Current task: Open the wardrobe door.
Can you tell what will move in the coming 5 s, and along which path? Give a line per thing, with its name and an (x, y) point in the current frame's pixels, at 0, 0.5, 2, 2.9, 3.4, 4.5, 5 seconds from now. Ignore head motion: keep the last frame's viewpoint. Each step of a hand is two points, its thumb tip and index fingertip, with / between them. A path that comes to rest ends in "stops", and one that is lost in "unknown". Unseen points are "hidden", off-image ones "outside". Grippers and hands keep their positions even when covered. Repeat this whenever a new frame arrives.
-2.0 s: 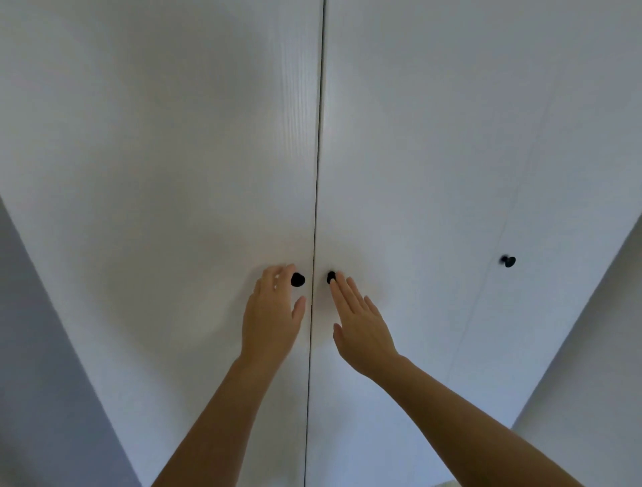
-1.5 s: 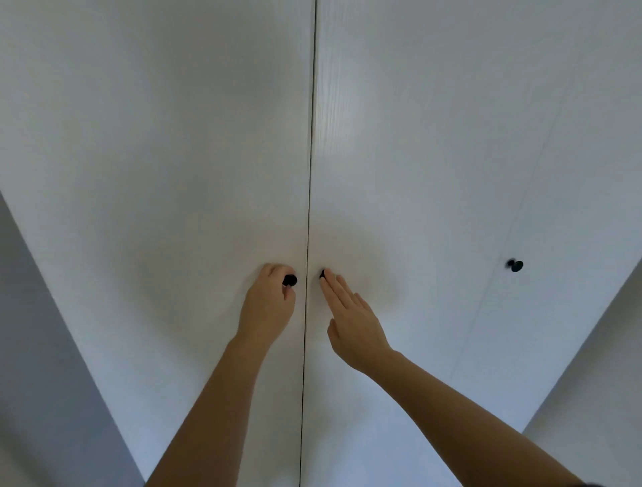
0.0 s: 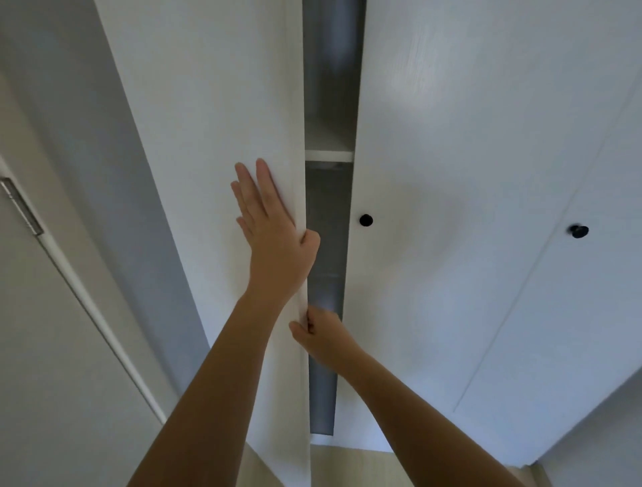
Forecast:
white wardrobe door: (236, 221) (167, 252) (79, 276) (129, 241) hidden hidden hidden
white wardrobe door: (456, 221) (456, 221) (456, 221) (456, 221) (458, 220) (541, 277) (634, 298)
left hand: (309, 222)/(262, 167) (147, 290)/(85, 203) outside (335, 260)/(324, 232) (357, 253)/(351, 256) (507, 417)/(518, 310) outside/(632, 341)
right hand: (292, 323)/(307, 332) (169, 398)/(170, 404) (38, 411)/(85, 385) (364, 238)/(362, 216) (371, 232)/(365, 229) (507, 328)/(532, 294) outside

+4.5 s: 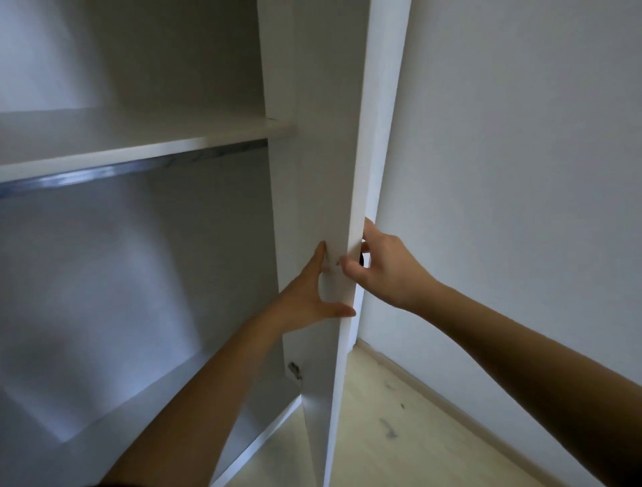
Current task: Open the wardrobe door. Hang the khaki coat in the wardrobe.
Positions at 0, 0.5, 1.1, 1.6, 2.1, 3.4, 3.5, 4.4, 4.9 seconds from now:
white wardrobe door: (323, 211) (365, 201) (388, 186) (382, 197) (417, 233) hidden hidden hidden hidden
left hand: (358, 311)/(324, 240) (443, 275)/(377, 226) (464, 250)/(399, 214) (443, 267)/(402, 227) (535, 377)/(536, 348) unknown
right hand: (335, 251)/(334, 220) (433, 235)/(422, 220) (460, 217)/(443, 202) (466, 243)/(466, 220) (598, 404)/(600, 380) unknown

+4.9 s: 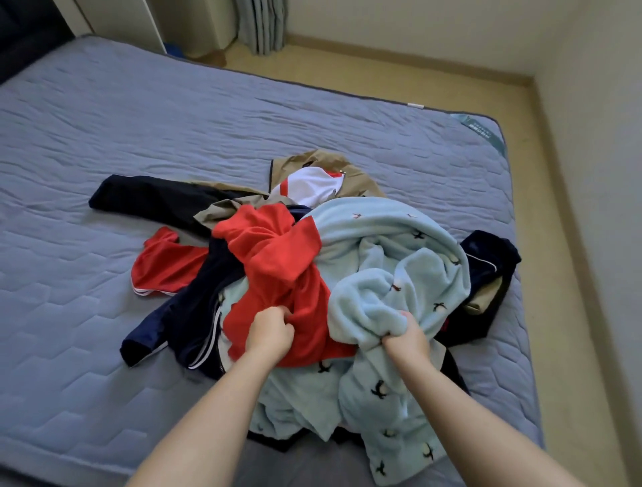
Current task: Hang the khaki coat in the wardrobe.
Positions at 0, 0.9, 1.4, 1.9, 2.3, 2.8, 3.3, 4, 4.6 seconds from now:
red shirt: (281, 281) outside (42, 352) stops
light blue bird-print fleece garment: (376, 331) (6, 230) (112, 332) stops
light blue bird-print fleece garment: (376, 241) (376, 241) (376, 241) (336, 299) (346, 296) (331, 326) (278, 321) outside (114, 313)
left hand: (282, 323)/(290, 315) outside (172, 356)/(179, 337) (295, 333)/(294, 315) (329, 312)/(319, 278) (271, 361)/(289, 357) (212, 308)/(217, 292) outside (250, 357)/(262, 335)
right hand: (385, 326)/(383, 311) outside (276, 340)/(302, 314) (364, 319)/(356, 314) (343, 373)/(335, 371) (385, 324)/(391, 296) (233, 358)/(224, 357) (162, 317)/(181, 302) (341, 336)/(341, 311)

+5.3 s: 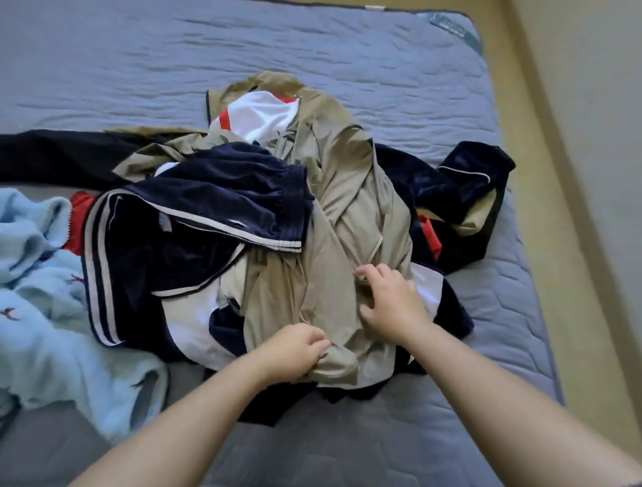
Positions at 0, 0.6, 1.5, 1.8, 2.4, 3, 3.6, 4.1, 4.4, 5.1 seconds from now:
navy track pants with white stripes: (196, 226) (193, 225) (93, 294) stops
khaki zip coat: (336, 256) (321, 265) (306, 239) (315, 243) (328, 232) (97, 280) outside (44, 65) outside outside
left hand: (328, 338)/(311, 355) (250, 262)/(264, 244) (305, 326)/(293, 256) (305, 344)/(307, 344) unknown
right hand: (362, 300)/(359, 277) (316, 315)/(323, 320) (363, 325)/(357, 310) (438, 357)/(428, 366) (564, 433)/outside unknown

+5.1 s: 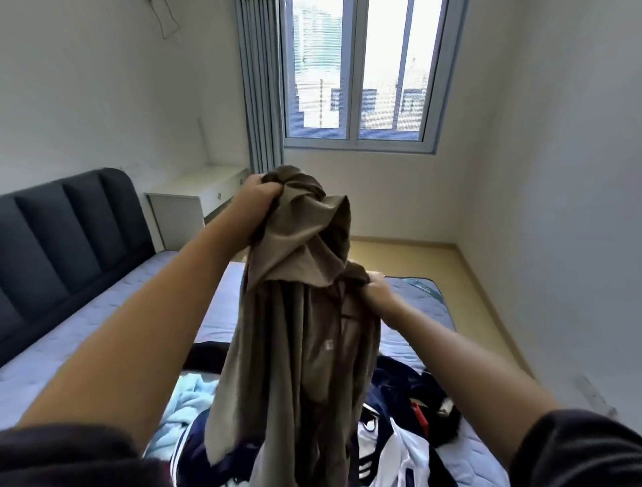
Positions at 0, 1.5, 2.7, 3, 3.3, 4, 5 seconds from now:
khaki zip coat: (299, 336) (316, 325) (376, 377) (371, 380) (360, 399) (363, 405) (350, 452)
left hand: (285, 193)/(294, 194) (253, 233)/(264, 228) (388, 267)/(388, 262) (368, 267)/(374, 262) (310, 285)/(295, 290) (337, 319)/(325, 308) outside
right hand: (353, 287)/(338, 287) (468, 268)/(457, 269) (397, 318)/(410, 311) (412, 317)/(404, 329) (454, 272)/(448, 280) (390, 310)/(397, 302) outside

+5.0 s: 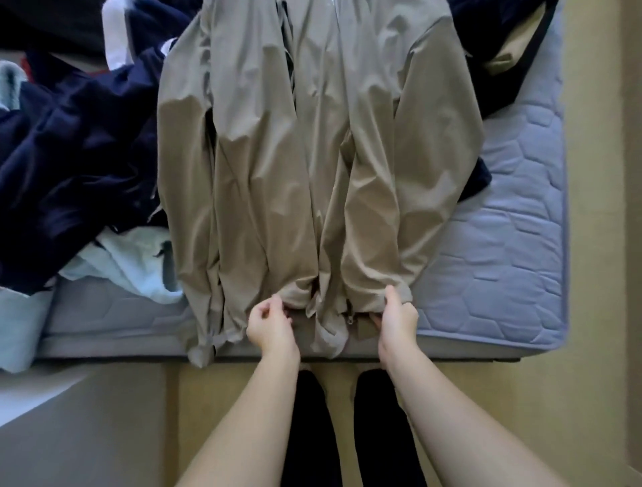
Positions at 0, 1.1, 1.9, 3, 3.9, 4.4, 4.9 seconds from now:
left hand: (274, 300)/(278, 304) (275, 259)/(307, 261) (316, 317)/(325, 318) (344, 302)/(342, 293) (357, 300)/(349, 296) (356, 303)/(348, 300) (342, 316)/(332, 308)
right hand: (387, 289)/(382, 297) (364, 287)/(358, 289) (347, 289)/(321, 293) (364, 317)/(363, 310) (374, 288)/(380, 292) (373, 302)/(374, 331) (348, 314)/(368, 316)

